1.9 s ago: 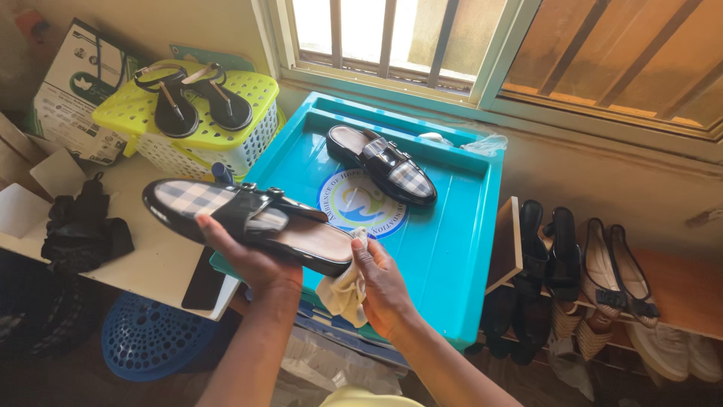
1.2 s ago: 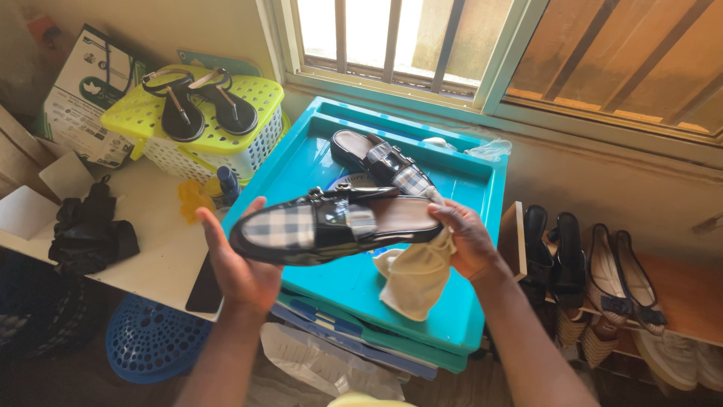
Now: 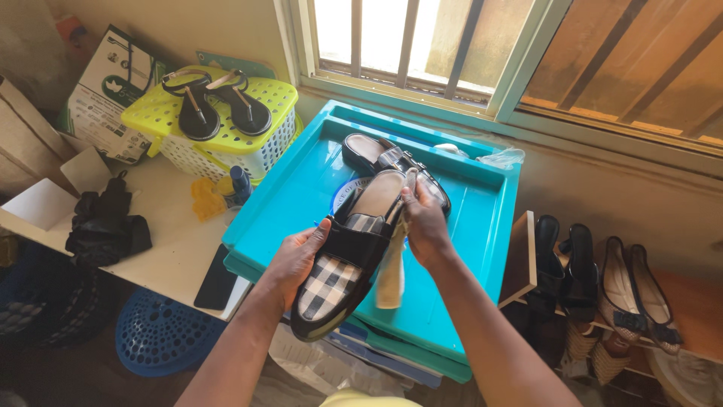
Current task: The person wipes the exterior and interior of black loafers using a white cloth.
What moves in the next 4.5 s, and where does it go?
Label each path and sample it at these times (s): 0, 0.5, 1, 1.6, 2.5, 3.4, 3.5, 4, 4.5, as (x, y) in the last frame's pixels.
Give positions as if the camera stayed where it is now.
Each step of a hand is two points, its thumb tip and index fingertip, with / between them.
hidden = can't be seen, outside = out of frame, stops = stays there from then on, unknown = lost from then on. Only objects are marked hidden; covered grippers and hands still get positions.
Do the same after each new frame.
black plaid backless loafer: (350, 251) (339, 233) (308, 216) (317, 219) (301, 203) (306, 204) (310, 204) (346, 213) (377, 263)
white cloth: (392, 269) (374, 286) (340, 273) (351, 282) (345, 291) (354, 306) (354, 306) (395, 298) (438, 308)
left hand: (325, 221)/(342, 235) (308, 210)/(331, 217) (274, 204)/(297, 203) (279, 205)/(303, 207) (262, 195)/(277, 199) (265, 200)/(285, 204) (268, 200)/(287, 203) (235, 203)/(290, 212) (287, 219)/(343, 261)
right hand: (406, 187)/(397, 176) (370, 215)/(363, 198) (347, 266)/(327, 230) (350, 224)/(342, 212) (351, 242)/(337, 230) (339, 238)/(337, 245) (341, 239)/(336, 241) (420, 218)/(404, 212) (459, 218)/(424, 218)

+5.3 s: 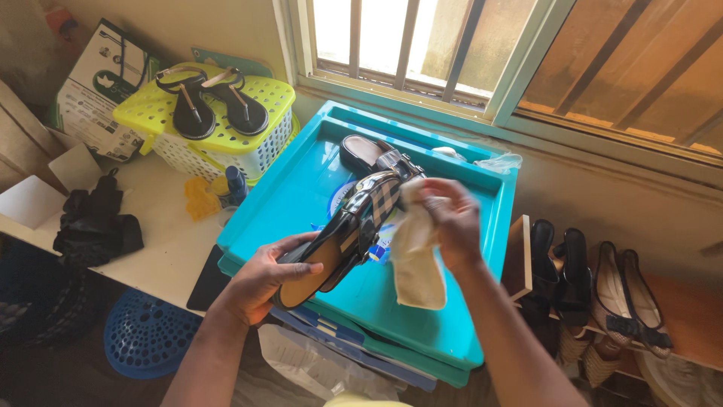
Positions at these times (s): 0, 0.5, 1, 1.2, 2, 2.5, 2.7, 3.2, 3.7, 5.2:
white cloth: (416, 254) (384, 275) (388, 282) (390, 289) (381, 289) (382, 290) (385, 288) (379, 294) (386, 283) (374, 283)
left hand: (317, 270)/(323, 238) (329, 268)/(334, 239) (326, 259)/(336, 239) (318, 248)/(327, 231) (310, 236)/(332, 230) (325, 241)/(338, 233) (324, 239)/(336, 232) (334, 238)/(341, 229) (341, 236)/(341, 226) (322, 223)/(332, 222)
right hand: (424, 194)/(422, 183) (381, 203)/(386, 192) (383, 225)/(382, 215) (376, 241)/(370, 232) (379, 237)/(379, 224) (395, 239)/(385, 220) (397, 236)/(387, 224) (380, 252)/(364, 222) (378, 253)/(367, 226) (375, 251)/(364, 232)

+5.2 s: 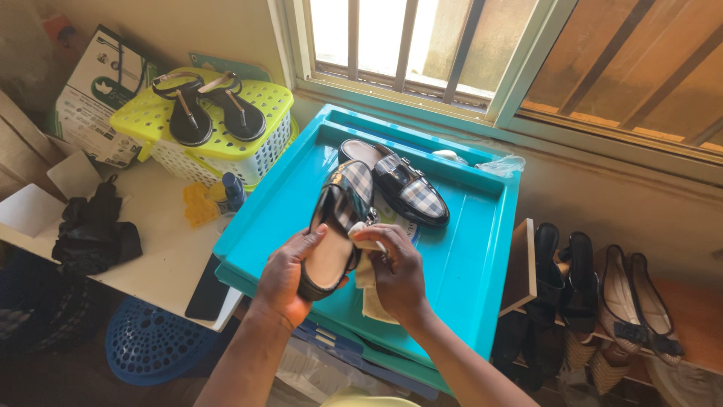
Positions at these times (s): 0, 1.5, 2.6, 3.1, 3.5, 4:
black plaid backless loafer: (338, 226) (343, 230) (335, 234) (337, 236) (348, 251) (342, 262)
white cloth: (372, 288) (385, 274) (385, 276) (392, 268) (408, 265) (402, 260)
left hand: (318, 228)/(328, 227) (319, 244)/(332, 238) (297, 237)/(332, 241) (299, 242)/(333, 244) (306, 263)/(334, 263) (322, 289)/(335, 255)
right hand: (372, 255)/(361, 237) (405, 217)/(392, 213) (397, 214)/(388, 206) (398, 206)/(399, 196) (423, 182)/(422, 177) (386, 205)/(379, 189)

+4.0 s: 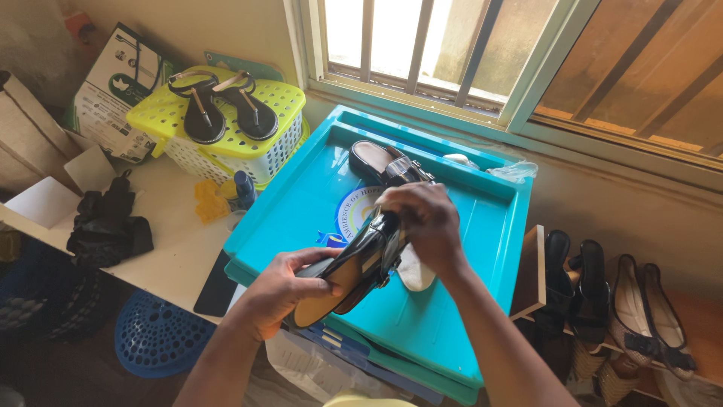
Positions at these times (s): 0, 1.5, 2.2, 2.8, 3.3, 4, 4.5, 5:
black plaid backless loafer: (352, 266) (363, 225) (360, 218) (351, 218) (357, 227) (359, 230) (359, 248) (356, 245)
white cloth: (413, 266) (387, 287) (377, 280) (378, 276) (382, 272) (386, 273) (392, 280) (391, 289)
left hand: (332, 293)/(346, 259) (342, 284)/(347, 239) (341, 271)/(340, 228) (328, 271)/(326, 228) (338, 283)/(338, 241) (339, 286)/(345, 244) (339, 290)/(346, 252) (332, 284)/(339, 254)
right hand: (398, 209)/(391, 193) (362, 252)/(355, 247) (369, 237)/(360, 229) (380, 239)/(378, 226) (384, 214)/(385, 205) (387, 211)/(389, 201) (385, 215)/(389, 206) (390, 225)/(393, 217)

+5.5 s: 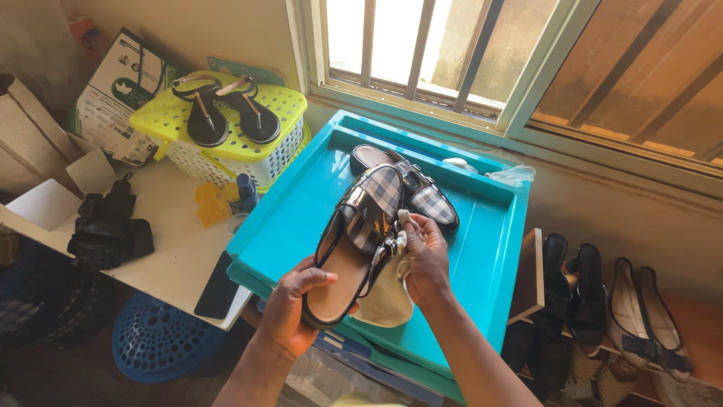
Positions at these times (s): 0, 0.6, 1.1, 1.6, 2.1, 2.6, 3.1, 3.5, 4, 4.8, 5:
black plaid backless loafer: (355, 243) (337, 235) (338, 239) (340, 248) (342, 248) (334, 237) (334, 231) (337, 235) stops
white cloth: (386, 292) (374, 300) (377, 297) (383, 299) (386, 297) (376, 291) (362, 298) (365, 299) (365, 296) (359, 298) (365, 298)
left hand: (329, 273)/(341, 253) (311, 264)/(324, 254) (316, 270)/(325, 253) (316, 273)/(325, 254) (316, 268)/(324, 264) (304, 252)/(332, 248) (302, 248)/(332, 242) (308, 253)/(337, 245) (301, 258)/(336, 251) (304, 261)/(329, 249) (306, 262)/(336, 251)
right hand: (405, 222)/(404, 216) (387, 240)/(387, 233) (369, 237)/(373, 223) (380, 261)/(374, 241) (384, 250)/(378, 238) (380, 246)/(379, 222) (361, 249)/(360, 233) (369, 241)/(362, 223) (371, 258)/(365, 245) (361, 263)/(364, 250) (371, 256)/(368, 240)

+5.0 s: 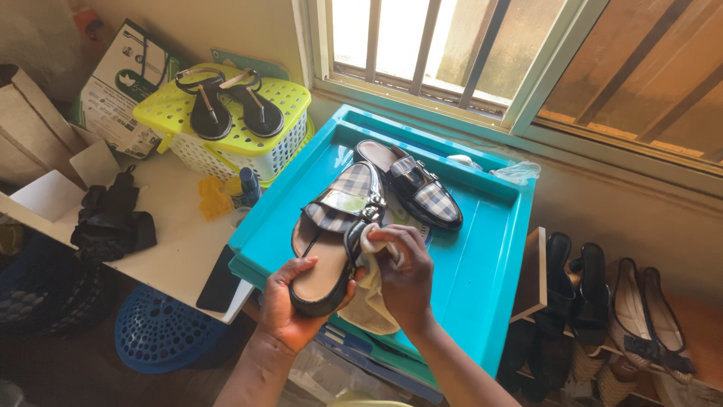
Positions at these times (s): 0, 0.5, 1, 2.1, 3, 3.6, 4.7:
black plaid backless loafer: (338, 235) (328, 233) (328, 227) (356, 249) (374, 240) (374, 244) (385, 248)
white cloth: (369, 296) (388, 245) (396, 243) (368, 221) (397, 187) (397, 188) (411, 187)
left hand: (310, 259)/(340, 248) (301, 252)/(328, 243) (310, 259)/(316, 238) (345, 289)/(342, 246) (350, 300)/(347, 260) (351, 301)/(345, 264) (352, 303)/(354, 270)
right hand: (375, 255)/(372, 238) (430, 213)/(435, 182) (421, 216)/(412, 203) (376, 227)/(378, 205) (407, 188)/(413, 178) (406, 189)/(410, 182) (424, 187)/(425, 182)

